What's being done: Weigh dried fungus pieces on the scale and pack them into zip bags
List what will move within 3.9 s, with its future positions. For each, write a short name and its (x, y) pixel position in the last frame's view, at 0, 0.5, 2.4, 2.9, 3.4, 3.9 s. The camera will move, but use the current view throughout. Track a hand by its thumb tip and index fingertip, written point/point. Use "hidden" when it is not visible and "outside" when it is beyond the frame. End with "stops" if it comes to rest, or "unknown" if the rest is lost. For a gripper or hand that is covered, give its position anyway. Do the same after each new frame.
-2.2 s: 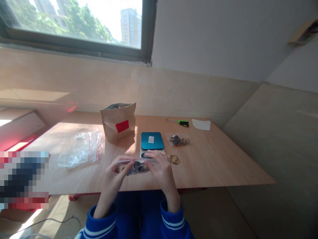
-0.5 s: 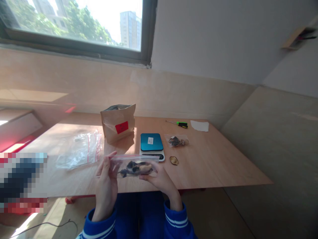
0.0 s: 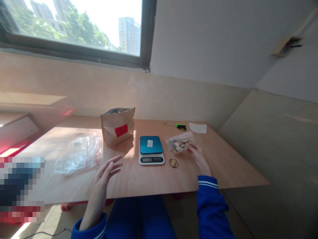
brown paper pouch with red label: (118, 127) (118, 127) (126, 141) stops
round tan dried fungus piece: (173, 163) (174, 162) (152, 141) stops
handful of dried fungus pieces: hidden hidden hidden (151, 130) (145, 143) (148, 143)
left hand: (113, 163)/(119, 159) (107, 154)/(99, 146) (111, 146)/(116, 143) (106, 142)/(110, 139) stops
right hand: (185, 142)/(186, 145) (174, 165)/(172, 160) (129, 152)/(128, 150) (156, 138)/(156, 129) (145, 147)/(144, 144) (155, 144)/(156, 139)

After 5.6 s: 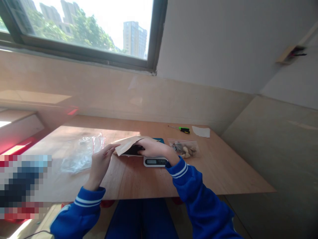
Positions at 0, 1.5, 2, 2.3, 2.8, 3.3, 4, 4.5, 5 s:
brown paper pouch with red label: (130, 146) (125, 146) (129, 148) (128, 148) (127, 148) (128, 146) (129, 143) (129, 142) (127, 137)
dark cupped dried fungus piece: hidden hidden hidden hidden hidden (140, 142) (143, 136) (164, 131) (160, 138)
left hand: (114, 149)/(118, 146) (111, 147)/(114, 144) (112, 151)/(116, 148) (112, 151)/(116, 147) (112, 151)/(115, 147) (111, 148)/(115, 145) (112, 147)/(114, 144) (110, 144)/(112, 142) unknown
right hand: (139, 152)/(128, 149) (141, 144)/(129, 148) unknown

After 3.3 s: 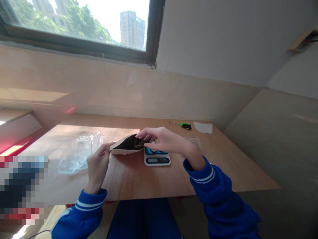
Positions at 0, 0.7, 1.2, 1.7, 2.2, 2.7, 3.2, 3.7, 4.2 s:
brown paper pouch with red label: (127, 145) (129, 142) (129, 141) (126, 135) (123, 130) stops
dark cupped dried fungus piece: (140, 142) (143, 136) (165, 128) (161, 135) (161, 135) (159, 132) (162, 128) (161, 140) (161, 139)
right hand: (145, 145)/(135, 140) (148, 132)/(142, 128) (168, 125)/(166, 124) (164, 136)/(163, 135) (167, 135)/(164, 134) (157, 129)/(157, 127) (162, 131)/(160, 131) (165, 142)/(162, 140) (165, 140)/(162, 139)

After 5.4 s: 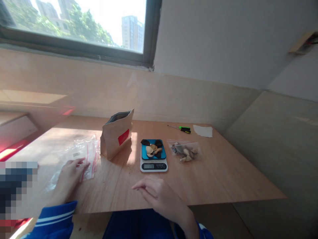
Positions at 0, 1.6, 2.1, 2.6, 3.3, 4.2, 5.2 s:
round tan dried fungus piece: (154, 147) (157, 144) (174, 171) (177, 172) stops
handful of dried fungus pieces: (152, 152) (152, 152) (152, 152) (152, 152) (152, 152) (152, 152) (150, 145)
clear zip bag with red seal: hidden hidden hidden (105, 167) (119, 176) (135, 167) (134, 168)
right hand: (142, 189)/(133, 191) (158, 141)/(158, 142) (176, 167)/(175, 169) (145, 173)/(141, 168) (137, 184)/(136, 188) (161, 144)/(161, 142) (152, 143)/(151, 143)

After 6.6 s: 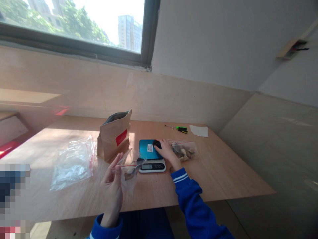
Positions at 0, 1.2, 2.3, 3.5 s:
handful of dried fungus pieces: (130, 173) (135, 170) (143, 187) (144, 195)
dark cupped dried fungus piece: (157, 144) (136, 167) hidden hidden
clear zip bag with red seal: (130, 170) (136, 172) (144, 184) (144, 192)
right hand: (155, 145)/(155, 140) (133, 182)/(147, 155) (159, 176)/(151, 175) (172, 173)/(166, 176)

